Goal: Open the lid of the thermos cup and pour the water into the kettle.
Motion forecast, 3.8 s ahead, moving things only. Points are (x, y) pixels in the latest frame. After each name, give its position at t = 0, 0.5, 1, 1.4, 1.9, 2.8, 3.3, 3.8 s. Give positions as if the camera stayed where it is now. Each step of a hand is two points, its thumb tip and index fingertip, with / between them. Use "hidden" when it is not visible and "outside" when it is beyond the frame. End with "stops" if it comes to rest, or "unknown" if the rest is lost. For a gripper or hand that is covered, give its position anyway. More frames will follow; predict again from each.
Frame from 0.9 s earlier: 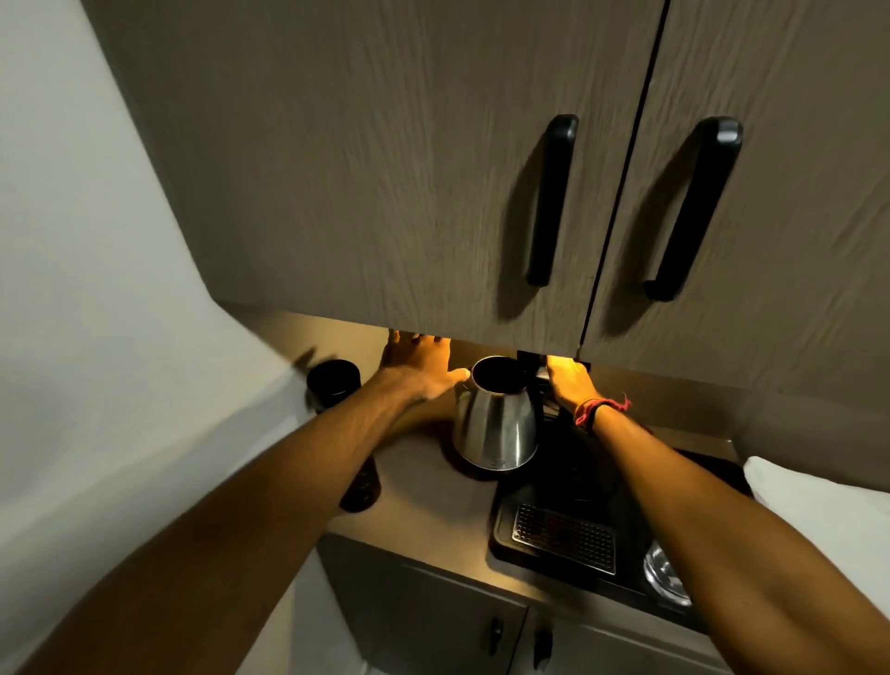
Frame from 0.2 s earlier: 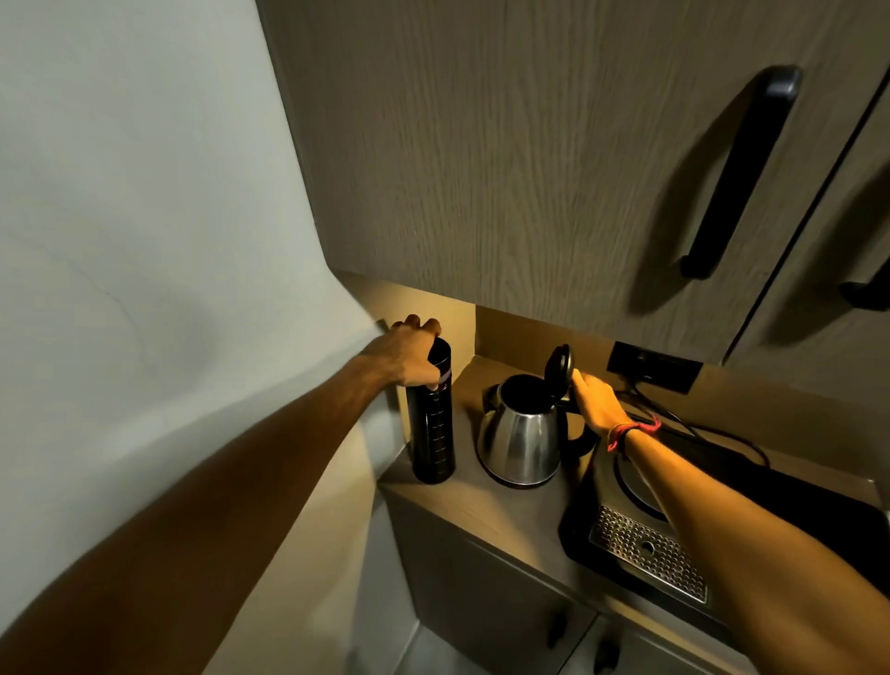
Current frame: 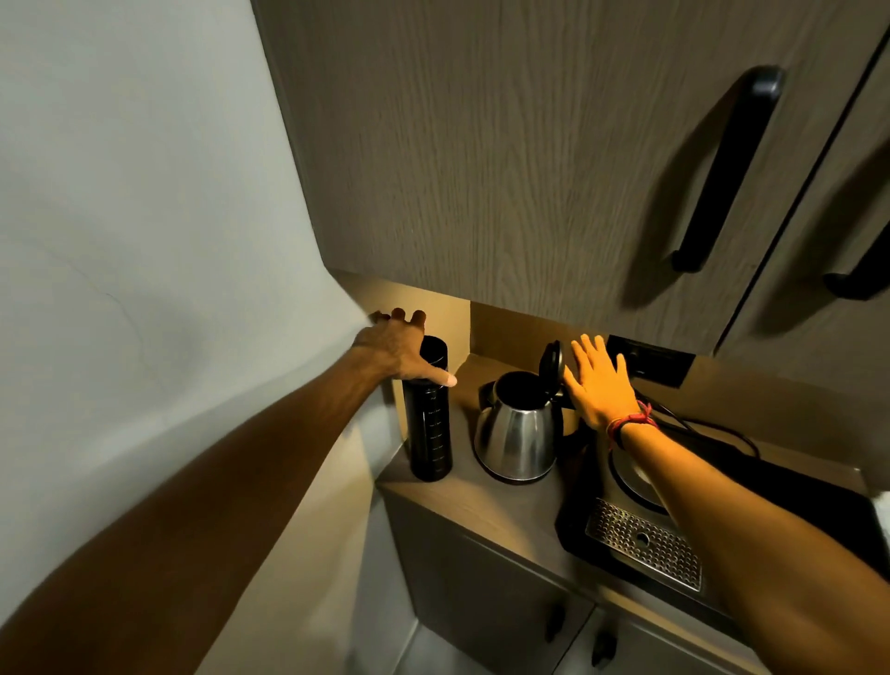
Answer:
tall black thermos cup: (428, 418) (428, 418) (428, 418) (429, 421) (441, 426) (438, 391) stops
round black thermos lid: (431, 352) (517, 470) (485, 494) stops
left hand: (447, 383)/(420, 333) (529, 494)/(515, 441) (511, 470)/(501, 440) (455, 398)/(407, 364) (476, 421)/(449, 386) (485, 411)/(464, 366) (478, 410)/(462, 366) (479, 407)/(464, 366)
right hand: (564, 368)/(577, 346) (568, 372)/(590, 351) stops

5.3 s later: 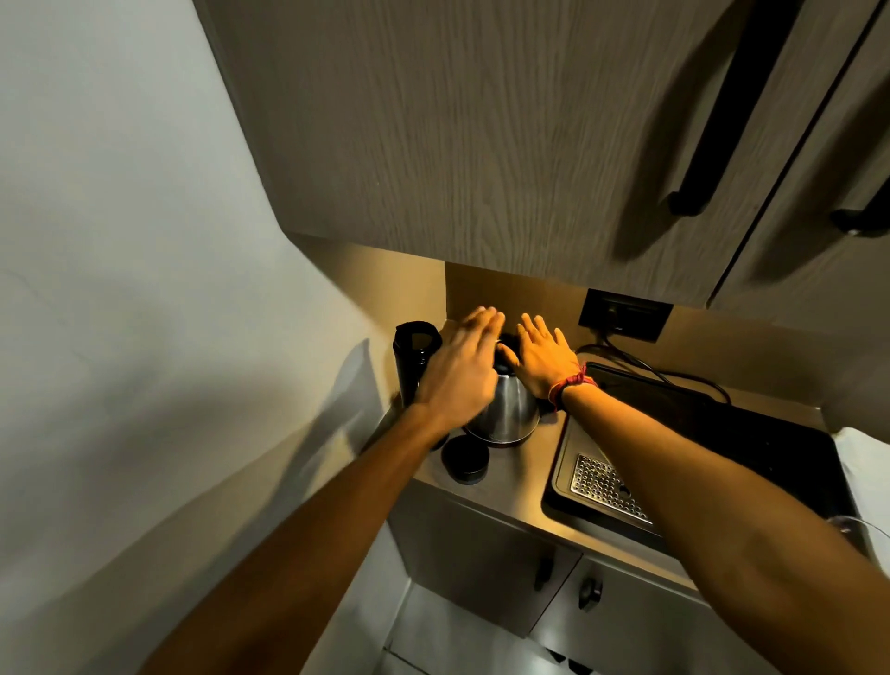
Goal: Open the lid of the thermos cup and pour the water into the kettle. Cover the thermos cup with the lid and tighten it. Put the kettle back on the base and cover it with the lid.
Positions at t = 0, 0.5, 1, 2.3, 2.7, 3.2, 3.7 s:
stainless steel electric kettle: (505, 398) (503, 396) (503, 396) (503, 396) (503, 397) (531, 383) (635, 385)
round black thermos lid: (464, 458) (464, 458) (455, 459) (415, 329) stops
left hand: (491, 365)/(492, 312) (488, 395)/(482, 337) (437, 479)/(436, 433) (468, 411)/(454, 374) (526, 388)/(482, 331) (559, 379)/(511, 322) (690, 379)/(634, 341)
right hand: (503, 346)/(520, 323) (509, 364)/(510, 335) (457, 478)/(453, 437) (456, 366)/(477, 314) (540, 380)/(545, 354) (574, 357)/(581, 355) (701, 360)/(705, 351)

